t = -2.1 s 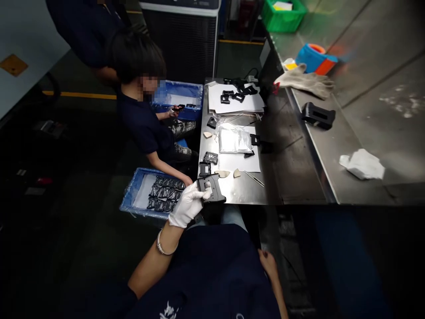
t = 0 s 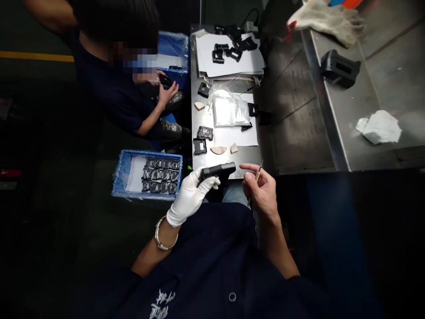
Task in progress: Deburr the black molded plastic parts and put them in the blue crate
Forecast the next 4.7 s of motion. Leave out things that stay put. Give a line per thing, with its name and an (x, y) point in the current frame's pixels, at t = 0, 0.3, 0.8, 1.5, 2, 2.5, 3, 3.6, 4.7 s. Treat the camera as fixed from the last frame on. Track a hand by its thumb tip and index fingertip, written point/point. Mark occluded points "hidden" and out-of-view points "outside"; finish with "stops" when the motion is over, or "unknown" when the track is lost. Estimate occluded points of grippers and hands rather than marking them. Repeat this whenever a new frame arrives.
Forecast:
black molded plastic part: (218, 171) (230, 171) (233, 168) (226, 171) (228, 169) (230, 167) (224, 152) (224, 159) (213, 164)
slim deburring knife: (256, 178) (262, 173) (267, 169) (253, 169) (254, 167) (259, 166) (262, 170) (255, 160) (233, 168)
left hand: (215, 177)/(217, 178) (228, 178)/(228, 173) (238, 169)/(236, 168) (216, 167)/(221, 168) (216, 165)/(222, 166) (215, 162)/(221, 162) (227, 161)/(224, 160) (226, 168)/(223, 158) (218, 171)/(216, 163)
right hand: (245, 173)/(241, 168) (245, 171)/(240, 165) (252, 168)/(246, 163) (243, 164)/(233, 161) (245, 162)/(235, 158) (249, 159)/(238, 156) (257, 166)/(251, 167) (249, 169)/(238, 164) (224, 170)/(224, 176)

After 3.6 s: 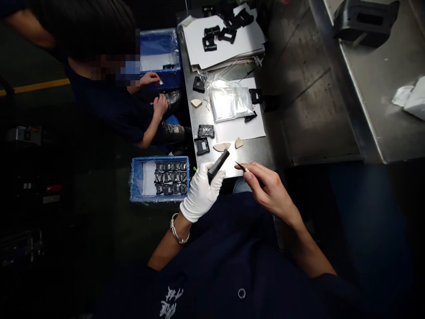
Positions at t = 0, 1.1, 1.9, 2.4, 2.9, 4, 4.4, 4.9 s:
black molded plastic part: (218, 165) (209, 170) (214, 170) (215, 171) (214, 172) (211, 174) (210, 172) (209, 178)
slim deburring knife: (244, 170) (222, 178) (225, 180) (231, 175) (232, 172) (237, 175) (223, 187) (242, 165)
left hand: (222, 174)/(217, 164) (214, 177)/(212, 169) (217, 176)/(217, 169) (219, 178)/(219, 172) (218, 180)/(217, 174) (216, 180)/(214, 175) (214, 180)/(212, 173) (213, 181)/(209, 178)
right hand: (246, 175)/(234, 169) (218, 178)/(220, 183) (219, 179)/(223, 185) (226, 171)/(231, 179) (228, 168)/(232, 175) (229, 173)/(234, 179) (213, 186)/(220, 189) (231, 159)/(236, 168)

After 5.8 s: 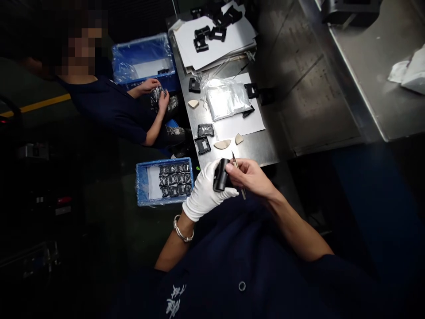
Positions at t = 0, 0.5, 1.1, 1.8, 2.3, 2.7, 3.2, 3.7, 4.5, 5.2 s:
black molded plastic part: (222, 175) (210, 168) (212, 173) (223, 174) (207, 166) (210, 169) (209, 169) (210, 171) (207, 167) (207, 167)
slim deburring knife: (238, 175) (225, 178) (231, 168) (241, 174) (241, 170) (240, 170) (240, 170) (240, 173) (221, 177) (223, 172)
left hand: (240, 193)/(224, 158) (230, 193)/(212, 151) (237, 198)/(219, 159) (237, 190)/(214, 151) (213, 169)/(209, 168) (216, 172)/(213, 168) (211, 172)/(210, 168) (212, 174)/(211, 170) (204, 172)/(209, 167) (206, 172)/(210, 168)
right hand: (227, 166)/(234, 176) (225, 182)/(226, 184) (225, 169)/(227, 172) (228, 173)/(239, 179) (226, 165)/(224, 156) (224, 165)/(221, 156) (223, 168)/(221, 157) (224, 170)/(222, 159) (216, 178)/(219, 178) (216, 172)/(221, 174)

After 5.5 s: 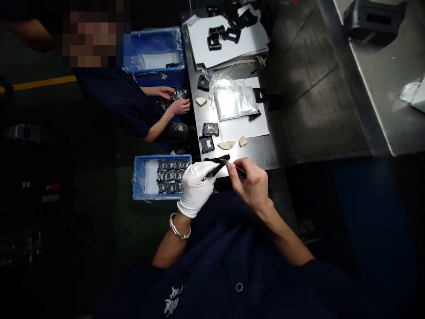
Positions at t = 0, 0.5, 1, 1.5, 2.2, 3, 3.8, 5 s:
slim deburring knife: (236, 168) (243, 158) (244, 160) (240, 164) (235, 177) (231, 174) stops
right hand: (229, 167)/(233, 169) (240, 157)/(243, 162) (243, 159)/(244, 166) (238, 164)/(239, 169) (232, 176)/(227, 166) (230, 177)/(226, 175) (224, 172)/(225, 177) (224, 174)/(225, 176)

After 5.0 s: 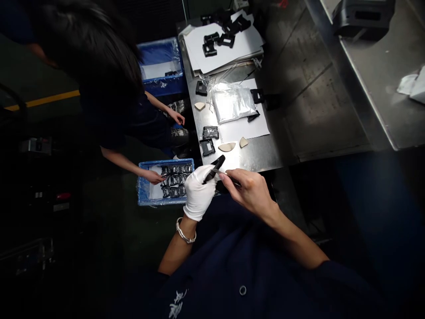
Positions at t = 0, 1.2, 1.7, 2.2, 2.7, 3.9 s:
black molded plastic part: (214, 168) (217, 170) (223, 172) (222, 175) stops
slim deburring knife: (227, 176) (240, 164) (249, 163) (248, 173) (251, 175) (242, 181)
left hand: (218, 172)/(217, 167) (221, 173)/(220, 169) (226, 175)/(223, 171) (228, 179)/(224, 175) (227, 182)/(225, 177) (210, 168)/(215, 161)
right hand: (223, 177)/(224, 179) (236, 162)/(239, 168) (241, 165)/(238, 161) (239, 169)/(234, 169) (238, 173)/(236, 173) (234, 175)/(228, 177)

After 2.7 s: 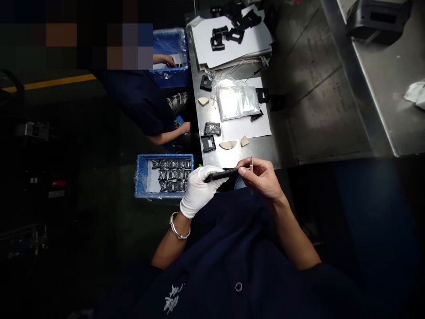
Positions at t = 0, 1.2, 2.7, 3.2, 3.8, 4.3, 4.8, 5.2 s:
black molded plastic part: (222, 175) (221, 172) (207, 169) (203, 162) (206, 158) (209, 159) stops
slim deburring knife: (252, 172) (242, 177) (249, 141) (252, 157) (229, 172) (237, 168) (243, 168) (236, 169)
beige wedge-shaped sanding piece: (244, 141) (244, 141) (244, 141) (231, 152) (214, 164) (220, 158) (222, 152) (219, 159)
left hand: (227, 177)/(225, 173) (211, 163)/(217, 156) (214, 171)/(209, 166) (211, 163)/(208, 156) (213, 160)/(210, 153) (217, 159)/(214, 152) (218, 160)/(216, 151) (216, 163)/(216, 150)
right hand: (239, 169)/(237, 169) (234, 171)/(229, 173) (242, 141)/(247, 142) (232, 155)/(235, 152) (216, 168)/(219, 168) (224, 168)/(218, 158) (226, 161)/(224, 145) (219, 162)/(221, 144)

